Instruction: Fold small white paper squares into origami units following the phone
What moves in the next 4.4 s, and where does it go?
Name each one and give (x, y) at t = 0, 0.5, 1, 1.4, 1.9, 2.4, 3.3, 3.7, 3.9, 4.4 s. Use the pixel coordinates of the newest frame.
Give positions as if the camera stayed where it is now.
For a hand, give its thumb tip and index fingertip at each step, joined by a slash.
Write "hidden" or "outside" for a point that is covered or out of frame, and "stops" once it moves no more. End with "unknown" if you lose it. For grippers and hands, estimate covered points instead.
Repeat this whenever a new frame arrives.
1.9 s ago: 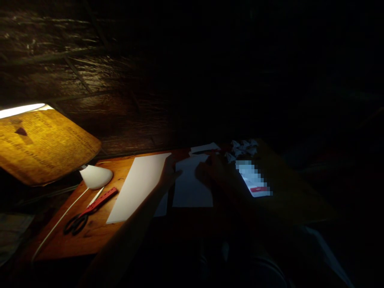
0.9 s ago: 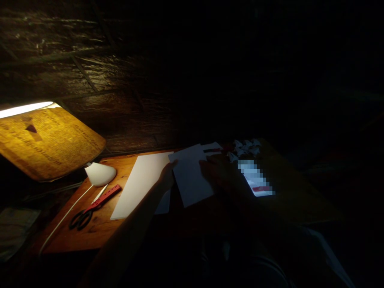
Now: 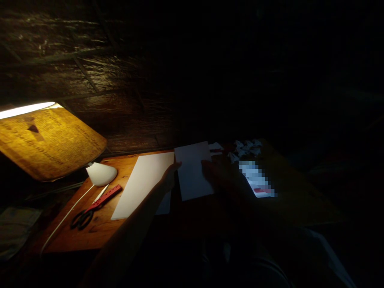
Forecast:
left hand: (183, 163)/(186, 165) (183, 162)/(186, 165) (185, 164)/(186, 162) (183, 163)/(186, 163) (178, 157)/(186, 163) (178, 157)/(186, 162) (187, 164)/(186, 165) stops

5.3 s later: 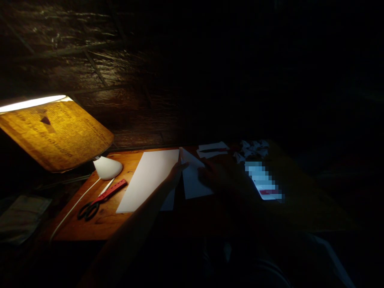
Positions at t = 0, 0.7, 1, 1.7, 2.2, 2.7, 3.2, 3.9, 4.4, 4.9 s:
white paper sheet: (193, 176) (193, 176) (193, 176) (196, 177) (196, 180) (196, 181) (197, 182) (197, 182) stops
left hand: (190, 164)/(190, 161) (191, 163)/(191, 162) (191, 164)/(190, 161) (193, 166)/(192, 163) (185, 157)/(182, 166) (186, 156)/(180, 167) stops
right hand: (200, 169)/(198, 166) (201, 171)/(199, 161) (200, 168)/(198, 163) (199, 169)/(200, 165) (198, 174)/(199, 170) (198, 176)/(197, 168) (199, 181)/(198, 172) (199, 182)/(198, 176) (198, 183)/(196, 173) (195, 181)/(196, 177)

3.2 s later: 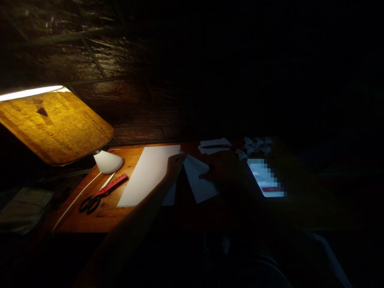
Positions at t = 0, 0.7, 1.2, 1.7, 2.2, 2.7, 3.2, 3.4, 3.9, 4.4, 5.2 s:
white paper sheet: (198, 178) (199, 178) (199, 179) (198, 181) (202, 187) (201, 187) (201, 185) (201, 186) (201, 186) (202, 187) (201, 184)
left hand: (188, 152)/(182, 163) (188, 152)/(182, 163) (186, 151)/(181, 164) (187, 153)/(182, 164) (193, 158)/(187, 168) (193, 158)/(185, 168) (190, 156)/(184, 166) (190, 157)/(185, 165) (187, 155)/(183, 164) (186, 154)/(182, 163) (195, 159)/(188, 167)
right hand: (200, 177)/(199, 168) (201, 178)/(199, 172) (199, 179)/(197, 169) (196, 177)/(197, 173) (196, 171)/(199, 173) (195, 173)/(197, 174) (197, 177)/(197, 176) (196, 178)/(197, 175) (195, 179)/(195, 176) (195, 180)/(194, 176) (197, 177)/(196, 173)

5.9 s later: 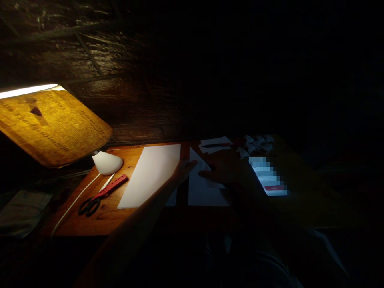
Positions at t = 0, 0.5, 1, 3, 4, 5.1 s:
white paper sheet: (202, 182) (202, 180) (203, 179) (200, 175) (196, 167) (193, 165)
right hand: (199, 174)/(200, 171) (199, 172)/(199, 170) (200, 171)/(198, 165) (200, 165)/(199, 164) (206, 159)/(209, 165) (210, 155)/(212, 162)

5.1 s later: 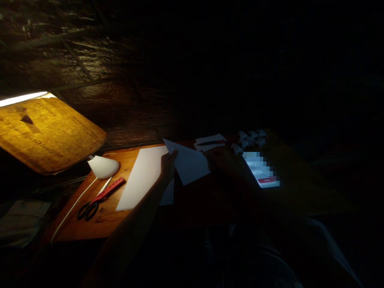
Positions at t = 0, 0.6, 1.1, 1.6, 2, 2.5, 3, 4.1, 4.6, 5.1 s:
white paper sheet: (188, 163) (188, 161) (189, 155) (200, 159) (203, 172) (199, 158) (197, 157) (200, 155) (200, 154) (203, 157)
left hand: (178, 150)/(178, 157) (177, 149)/(177, 156) (174, 148)/(176, 153) (166, 143)/(176, 146) (192, 162)/(192, 160) (187, 156)/(185, 156) (185, 156)/(181, 158) (186, 155)/(183, 156) (183, 153)/(182, 156) (181, 153)/(182, 152)
right hand: (204, 153)/(207, 159) (205, 152)/(207, 158) (201, 161)/(202, 157) (211, 148)/(209, 152) (204, 154)/(204, 156) unknown

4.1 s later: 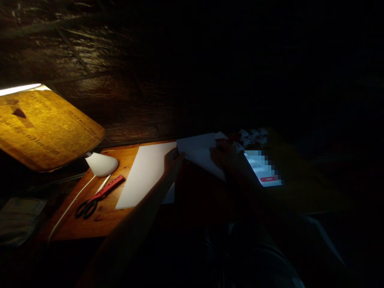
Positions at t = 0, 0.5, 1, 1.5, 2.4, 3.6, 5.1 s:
white paper sheet: (202, 153) (202, 152) (204, 155) (205, 158) (198, 155) (196, 161) (204, 185)
left hand: (187, 153)/(184, 154) (184, 151)/(183, 153) (183, 151)/(183, 150) (182, 152)/(183, 154) (185, 156)/(182, 151) (189, 156)/(192, 155) (199, 176)/(193, 177)
right hand: (211, 148)/(215, 152) (212, 148)/(215, 151) (215, 147)/(216, 147) (218, 150)/(210, 149) (207, 157)/(207, 149) (207, 161)/(203, 156) (200, 172)/(201, 172)

